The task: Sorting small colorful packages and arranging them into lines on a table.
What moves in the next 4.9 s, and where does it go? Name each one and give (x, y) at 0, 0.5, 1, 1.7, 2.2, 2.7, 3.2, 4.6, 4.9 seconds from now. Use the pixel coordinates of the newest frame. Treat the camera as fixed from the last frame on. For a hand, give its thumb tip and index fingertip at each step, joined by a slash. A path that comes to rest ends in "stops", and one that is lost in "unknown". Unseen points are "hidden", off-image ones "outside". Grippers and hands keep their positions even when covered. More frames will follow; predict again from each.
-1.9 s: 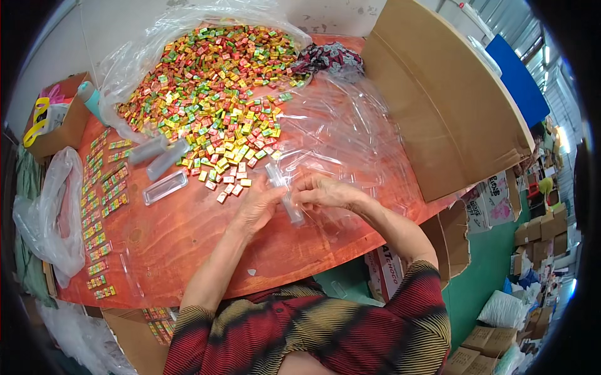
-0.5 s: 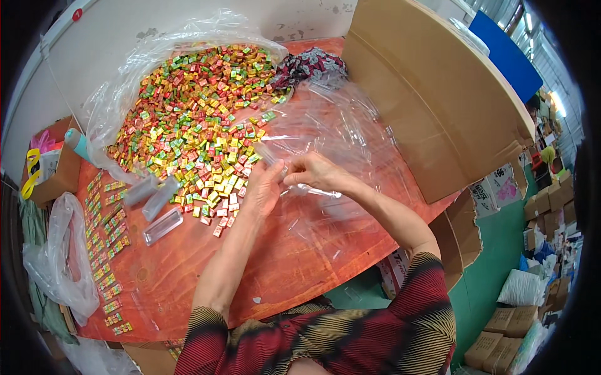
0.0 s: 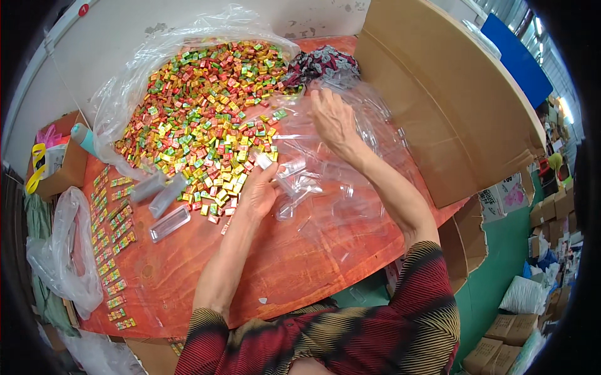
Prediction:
thin stack of clear plastic trays: (170, 223) (170, 223) (170, 223) (170, 223) (170, 223) (170, 223) (170, 223) (181, 243) (197, 248)
left hand: (276, 164)/(276, 161) (281, 165)/(282, 158) (278, 162)/(278, 156) (277, 162)/(278, 155) (279, 168)/(282, 163) (287, 171)/(288, 159) (287, 170)/(285, 157) (188, 248)/(180, 240) (199, 244)/(189, 229)
right hand: (308, 115)/(314, 108) (290, 180)/(300, 184) (287, 185)/(291, 183) (287, 177)/(291, 169) (323, 130)/(331, 122) (298, 193)/(298, 197) (290, 192)/(292, 187) (203, 234)/(204, 231) (206, 257)/(209, 252)

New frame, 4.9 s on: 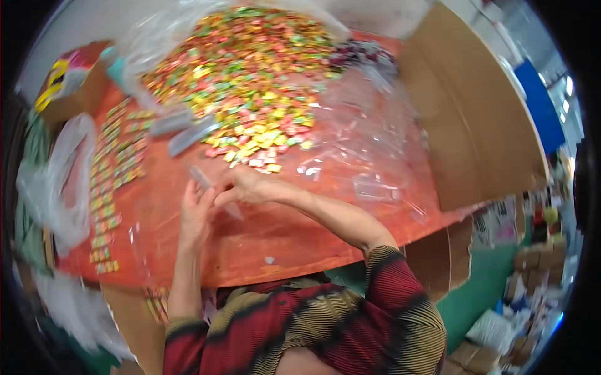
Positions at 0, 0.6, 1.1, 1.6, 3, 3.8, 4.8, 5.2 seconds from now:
thin stack of clear plastic trays: (215, 192) (320, 175) (338, 155) (384, 179) (379, 185) (360, 174) hidden hidden
single clear plastic tray: (139, 249) (139, 249) (139, 249) (139, 249) (139, 249) (139, 249) (137, 242) (170, 229)
left hand: (216, 190)/(207, 173) (307, 169)/(307, 156) (331, 153)/(328, 143) (376, 175)/(374, 171) (373, 180)/(369, 171) (357, 170)/(349, 157) (155, 229)/(138, 222) (186, 219)/(182, 214)
right hand: (220, 205)/(223, 202) (308, 179)/(311, 188) (368, 135)/(375, 130) (374, 193)/(374, 201) (420, 163)/(423, 157) (391, 145)/(397, 144) (334, 162)/(334, 149) (255, 213)/(248, 201)

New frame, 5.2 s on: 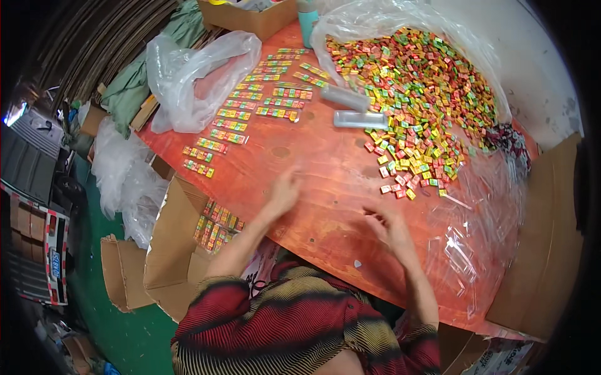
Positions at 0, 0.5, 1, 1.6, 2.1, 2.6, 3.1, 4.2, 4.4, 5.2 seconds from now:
stack of clear plastic trays: (361, 120) (361, 120) (362, 122) (412, 189) (412, 199) (445, 218) (457, 222) (456, 224) (459, 226) (456, 229)
thick stack of clear plastic trays: (345, 97) (345, 97) (351, 105) (356, 173) (366, 203) stops
left hand: (306, 180)/(304, 173) (386, 168)/(380, 145) (340, 106)/(350, 95) (345, 192)/(348, 161) (406, 215)/(406, 199) (443, 222)/(444, 216) (466, 226)/(462, 213) (457, 226)/(456, 218) (459, 227)/(457, 223) (456, 231)/(456, 229)
right hand: (372, 217)/(373, 203) (476, 212)/(480, 198) (392, 139)/(389, 118) (419, 215)/(426, 208) (399, 232)/(410, 225) (435, 235)/(435, 240) (518, 230)/(522, 224) (447, 232)/(445, 230) (453, 235)/(451, 237) (450, 235)/(445, 241)

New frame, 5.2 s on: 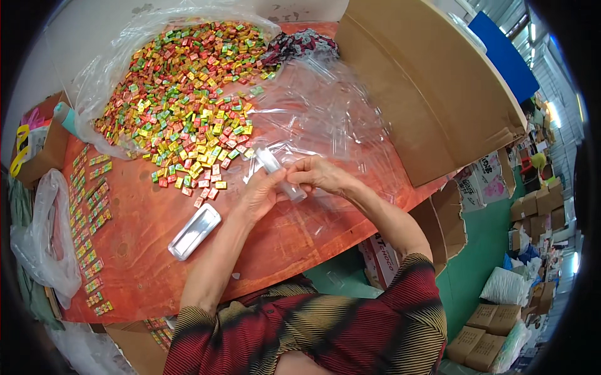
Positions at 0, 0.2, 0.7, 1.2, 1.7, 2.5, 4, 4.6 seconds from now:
left hand: (288, 172)/(292, 167) (282, 168)/(282, 164) (287, 171)/(290, 167) (286, 166)/(286, 161) (283, 170)/(282, 166) (279, 159)/(282, 158) (286, 171)/(288, 162) (289, 162)/(289, 156)
right hand: (291, 178)/(294, 184) (338, 125)/(341, 119) (290, 184)/(296, 190) (283, 186)/(287, 182) (336, 128)/(337, 122) (330, 110)/(334, 110) (290, 187)/(296, 193) (290, 182)/(295, 185)

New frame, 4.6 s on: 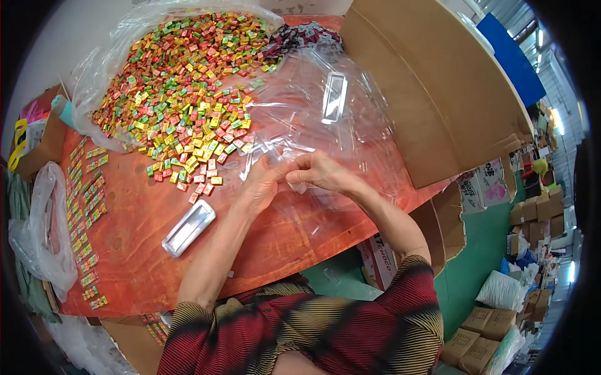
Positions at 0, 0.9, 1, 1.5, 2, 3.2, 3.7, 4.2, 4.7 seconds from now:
thick stack of clear plastic trays: (189, 228) (189, 228) (189, 228) (189, 228) (189, 228) (178, 232) (198, 211) (223, 203) (232, 191)
left hand: (288, 158)/(288, 151) (290, 163)/(291, 154) (289, 164)/(292, 156) (287, 160)/(289, 147) (288, 166)/(286, 154) (172, 212)/(181, 209) (210, 204)/(207, 190) (241, 199)/(237, 185) (248, 188)/(240, 173)
right hand: (288, 178)/(293, 181) (289, 178)/(293, 183) (293, 178)/(298, 185) (298, 172)/(298, 164) (340, 122)/(341, 117) (206, 218)/(205, 213) (221, 224)/(225, 218) (248, 210)/(253, 216) (270, 181)/(275, 183)

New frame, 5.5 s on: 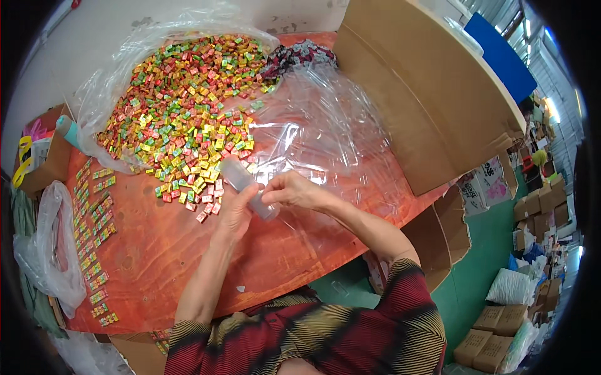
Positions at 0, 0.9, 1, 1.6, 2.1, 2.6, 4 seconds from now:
thick stack of clear plastic trays: (249, 188) (268, 156) (269, 155) (275, 151) (275, 173) (279, 181) (253, 170)
left hand: (257, 187)/(249, 174) (273, 151)/(275, 145) (274, 151)/(278, 146) (279, 148)/(279, 143) (282, 164)/(281, 158) (287, 176)/(284, 165) (261, 165)/(263, 160)
right hand: (265, 201)/(268, 205) (279, 163)/(288, 170) (281, 162)/(290, 171) (315, 129)/(319, 123) (305, 169)/(309, 170) (292, 190)/(296, 195) (295, 126)/(298, 112)

